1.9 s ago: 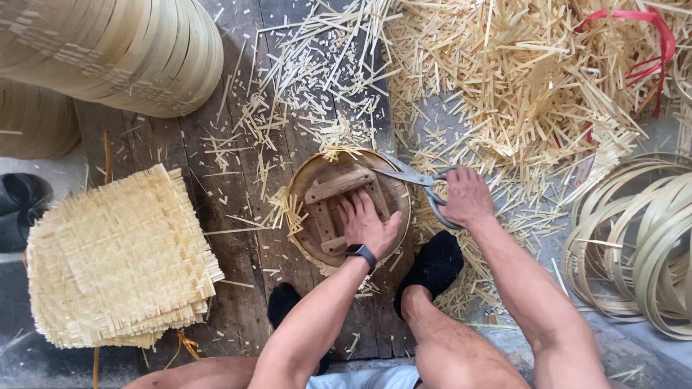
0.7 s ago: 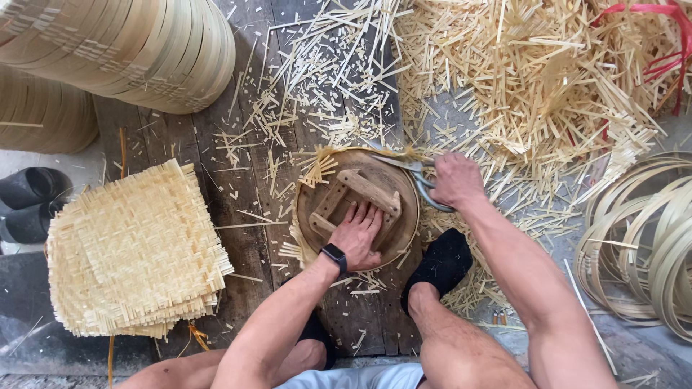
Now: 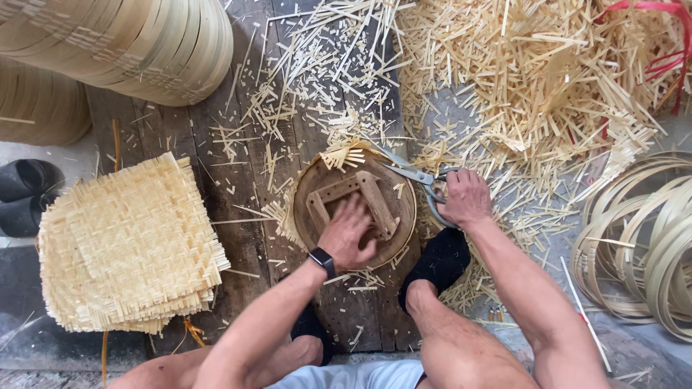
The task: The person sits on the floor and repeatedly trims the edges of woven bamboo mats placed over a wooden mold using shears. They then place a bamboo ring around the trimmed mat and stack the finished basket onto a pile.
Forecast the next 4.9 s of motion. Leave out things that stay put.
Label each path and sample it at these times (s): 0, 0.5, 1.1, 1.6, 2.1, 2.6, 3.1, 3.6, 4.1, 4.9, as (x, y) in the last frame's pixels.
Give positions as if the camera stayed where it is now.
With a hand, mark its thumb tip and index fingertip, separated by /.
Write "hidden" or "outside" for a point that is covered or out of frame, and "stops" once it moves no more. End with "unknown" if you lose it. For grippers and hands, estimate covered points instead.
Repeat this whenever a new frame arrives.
large metal shears: (426, 180) (434, 188) (438, 185) (437, 176) (455, 186) (425, 181) (427, 176) (433, 181) (426, 176) (481, 240)
left hand: (368, 241)/(365, 201) (389, 216)/(351, 179) (387, 231)/(362, 184) (381, 240)/(375, 189) (380, 237)/(362, 193) (399, 222)/(361, 188) (389, 244)/(367, 193) (372, 260)/(376, 204) (354, 264)/(378, 214) (380, 176)/(382, 161)
right hand: (439, 194)/(454, 181) (449, 193)/(456, 194) (448, 193)/(459, 195) (452, 182)/(459, 183) (457, 186)/(470, 188) (440, 189)/(451, 182) (441, 180)/(452, 180) (448, 182)/(458, 182) (448, 185)/(453, 182) (479, 253)/(494, 251)

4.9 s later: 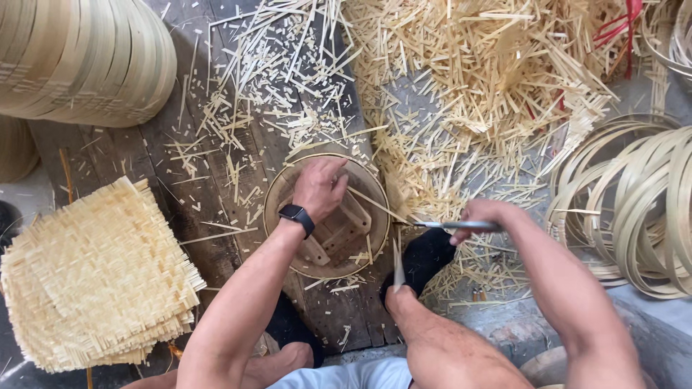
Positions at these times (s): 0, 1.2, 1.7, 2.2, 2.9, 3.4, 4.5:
large metal shears: (454, 225) (464, 147) stops
round wooden mold: (328, 216) (327, 214) (333, 216) (336, 209) (343, 180) (344, 180) (367, 177)
round woven bamboo basket: (328, 217) (327, 214) (332, 216) (334, 211) (341, 182) (342, 183) (266, 156)
left hand: (343, 174)/(344, 158) (356, 156)/(344, 154) (284, 179)/(281, 179) (275, 216)/(275, 224) (326, 243)/(323, 243) (312, 226)/(311, 224) (163, 157)/(196, 159)
right hand: (457, 236)/(473, 231) (380, 203)/(386, 205) (409, 197)/(410, 186) (386, 214)/(390, 204) (399, 199)/(400, 197) (382, 190)/(392, 173) (411, 178)/(382, 175)

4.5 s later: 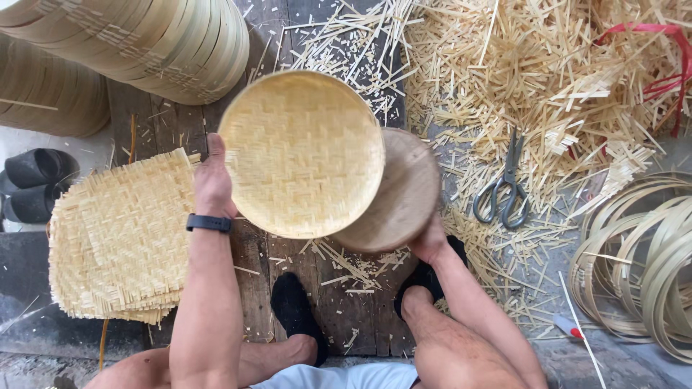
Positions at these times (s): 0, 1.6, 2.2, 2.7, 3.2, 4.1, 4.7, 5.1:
round wooden mold: (389, 191) (337, 182) stops
round woven bamboo basket: (302, 155) outside hidden hidden hidden hidden hidden hidden
square woven bamboo mat: (133, 233) (133, 233) (133, 233) (133, 233) (133, 233) (125, 188) (354, 181) (351, 186)
left hand: (213, 138)/(238, 146) outside outside outside unknown
right hand: (433, 197)/(405, 191) (431, 216)/(429, 217) (431, 213)/(430, 214) (431, 212)/(429, 214) (432, 216)/(431, 216) (434, 209)/(440, 195) (420, 197)/(424, 194) (388, 212)/(405, 177)

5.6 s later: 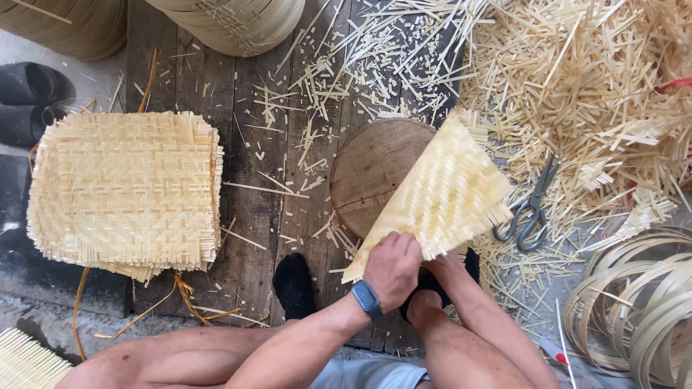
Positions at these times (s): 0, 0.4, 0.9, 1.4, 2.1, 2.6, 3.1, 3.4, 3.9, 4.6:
square woven bamboo mat: (438, 198) (406, 181) (413, 169) (414, 158) stops
thin bamboo ring: hidden hidden hidden hidden hidden outside outside outside (471, 209) (451, 197)
bunch of bamboo rings: (638, 311) (638, 311) (638, 311) outside outside outside stops
left hand: (409, 250)/(408, 247) (339, 184)/(333, 177) (349, 172)/(327, 153) (328, 163)/(297, 140) (287, 130)/(251, 105) (282, 135)/(251, 116) (292, 134)/(263, 114) (460, 120)/(481, 108) (363, 113)/(375, 146) (339, 131)/(344, 162)
right hand: (392, 225)/(407, 189) (392, 222)/(402, 186) outside outside outside outside outside outside (663, 124)/(624, 171) (620, 156)/(580, 166)

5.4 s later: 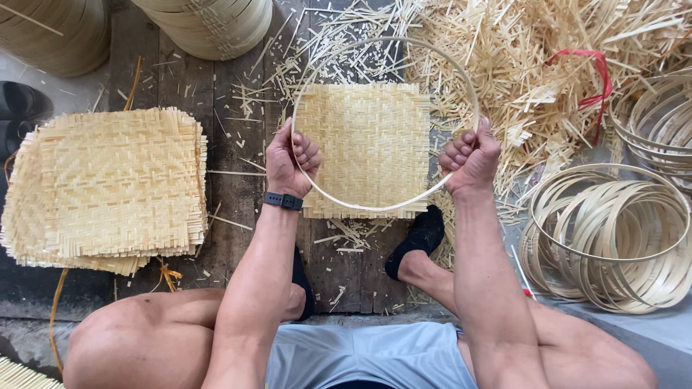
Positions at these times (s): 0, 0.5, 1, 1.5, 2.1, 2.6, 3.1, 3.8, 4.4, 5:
square woven bamboo mat: (363, 150) (363, 150) (363, 150) (363, 150) (363, 150) (363, 150) (351, 142) (349, 141) (352, 153) (353, 154)
thin bamboo ring: (385, 123) (380, 118) (349, 142) (351, 149) (350, 151) (350, 155) (352, 150) (350, 146) (352, 153) (353, 154)
left hand: (287, 120)/(295, 142) (284, 134)/(295, 158) (283, 143)/(283, 141) (295, 157)/(287, 150) (293, 157)/(287, 155) (293, 160)/(288, 160) (332, 113)/(322, 99) (345, 96)/(344, 98) (343, 101)/(339, 112) (353, 98)/(341, 118)
right hand: (491, 115)/(471, 138) (462, 141)/(448, 155) (410, 145)/(414, 140) (408, 153)/(410, 146) (408, 152)/(411, 148) (409, 161)/(411, 158) (347, 211)/(344, 157) (354, 125)/(358, 108) (378, 106)/(377, 107) (392, 113)/(388, 134)

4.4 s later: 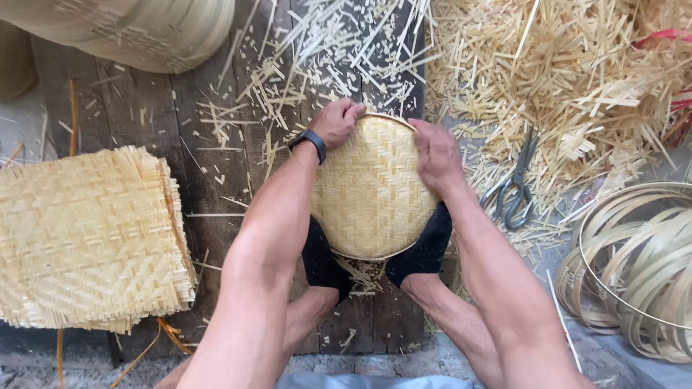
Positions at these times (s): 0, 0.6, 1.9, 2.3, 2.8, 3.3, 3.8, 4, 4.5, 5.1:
large metal shears: (517, 182) (517, 182) (517, 182) (517, 182) (517, 182) (517, 182) (517, 182) (517, 182) (517, 182) (498, 182)
round wooden mold: hidden hidden hidden hidden hidden hidden (389, 185) (391, 188) (385, 210) (383, 195)
square woven bamboo mat: (373, 186) (375, 181) (372, 204) (370, 187) (389, 199) (382, 169) (393, 192) (397, 193) (392, 217) (391, 197)
thin bamboo ring: (373, 186) (375, 180) (375, 204) (370, 191) (389, 202) (382, 166) (394, 191) (397, 193) (392, 216) (390, 199)
left hand: (363, 106)/(358, 116) (377, 101)/(362, 121) (301, 149)/(311, 172) (291, 151)/(284, 158) (299, 161)/(302, 166) (274, 151)/(292, 149) (315, 156)/(311, 153) (374, 188)/(334, 170) (365, 212)/(355, 180) (423, 198)/(385, 158)
right hand: (411, 124)/(410, 120) (431, 123)/(423, 144) (317, 133)/(350, 134) (526, 184)/(545, 167) (479, 251)/(485, 236) (493, 173)/(461, 170) (465, 180)/(458, 176) (419, 183)/(437, 151) (402, 206)/(404, 176) (479, 206)/(488, 203)

